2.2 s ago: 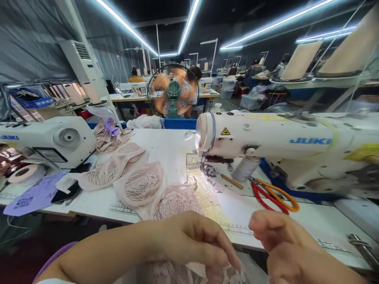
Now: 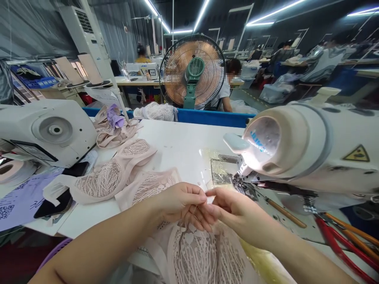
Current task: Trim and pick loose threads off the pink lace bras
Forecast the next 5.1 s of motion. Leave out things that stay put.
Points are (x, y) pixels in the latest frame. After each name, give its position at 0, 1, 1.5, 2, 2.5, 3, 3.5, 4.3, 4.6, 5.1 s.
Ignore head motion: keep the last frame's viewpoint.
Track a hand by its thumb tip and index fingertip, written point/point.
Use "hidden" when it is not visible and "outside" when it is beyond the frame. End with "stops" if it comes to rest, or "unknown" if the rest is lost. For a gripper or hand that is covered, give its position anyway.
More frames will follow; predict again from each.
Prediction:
red-handled scissors: (342, 247) (349, 248) (354, 248) stops
sewing needle with thread: (206, 197) (202, 196) (202, 195) (209, 204) (212, 204) stops
left hand: (211, 198)/(207, 209) (204, 190)/(199, 197) (206, 189)/(199, 198) (210, 202)/(207, 208) (210, 199)/(209, 209) (213, 199)/(209, 205) (211, 200)/(208, 206) (215, 210)/(214, 217) (214, 211)/(213, 214) (210, 211)/(212, 214)

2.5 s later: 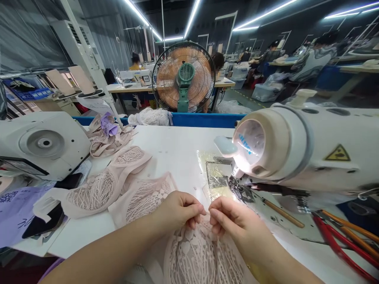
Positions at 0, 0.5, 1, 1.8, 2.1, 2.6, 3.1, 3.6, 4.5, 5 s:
left hand: (205, 206)/(204, 216) (208, 205)/(204, 212) (206, 207)/(204, 213) (210, 217)/(210, 224) (209, 218)/(208, 222) (206, 218)/(207, 222) (203, 224)/(207, 229) (202, 216)/(204, 220) (208, 207)/(206, 204) (208, 205)/(209, 196)
right hand: (209, 210)/(212, 220) (214, 209)/(215, 218) (213, 228)/(214, 241) (210, 208)/(210, 217) (210, 211)/(204, 204) (214, 218)/(209, 214) (222, 212)/(227, 223) (219, 226)/(225, 242) (227, 206)/(231, 219) (229, 206)/(231, 220)

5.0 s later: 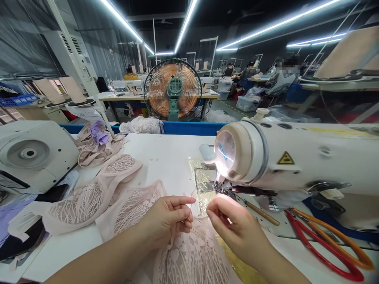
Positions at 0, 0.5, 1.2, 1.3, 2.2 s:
left hand: (194, 209)/(195, 201) (197, 213)/(198, 205) (197, 214)/(193, 214) (196, 215)/(192, 216) (190, 223)/(192, 224)
right hand: (212, 209)/(215, 223) (213, 210)/(216, 223) (214, 215)/(218, 228) (212, 218)/(218, 231) (204, 226)/(205, 241)

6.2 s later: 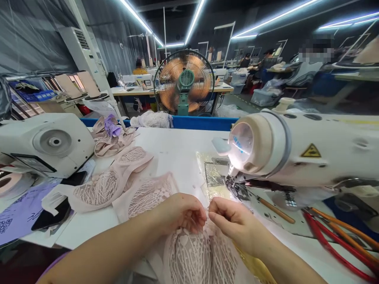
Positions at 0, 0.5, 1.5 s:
left hand: (202, 209)/(205, 219) (201, 218)/(201, 216) (206, 209)/(205, 208)
right hand: (210, 213)/(218, 222) (214, 213)/(222, 221) (210, 213)/(211, 226)

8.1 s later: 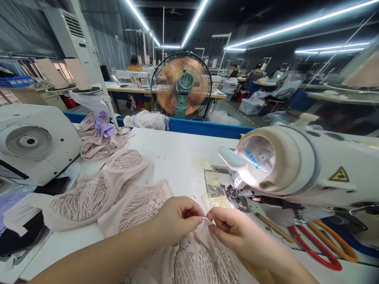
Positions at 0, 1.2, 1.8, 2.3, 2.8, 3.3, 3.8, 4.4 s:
pink lace bra: (195, 257) (197, 262) (198, 264) (199, 264) (200, 264) (202, 261) stops
left hand: (202, 222)/(205, 219) (198, 225)/(203, 230) (202, 227)/(206, 231) (201, 227)/(205, 235) (202, 231)/(206, 233) (198, 224)/(203, 230) (200, 223)/(204, 223) (200, 224)/(204, 230)
right hand: (213, 228)/(215, 233) (205, 222)/(211, 232) (207, 225)/(214, 234) (207, 225)/(210, 233) (210, 226)/(214, 234) stops

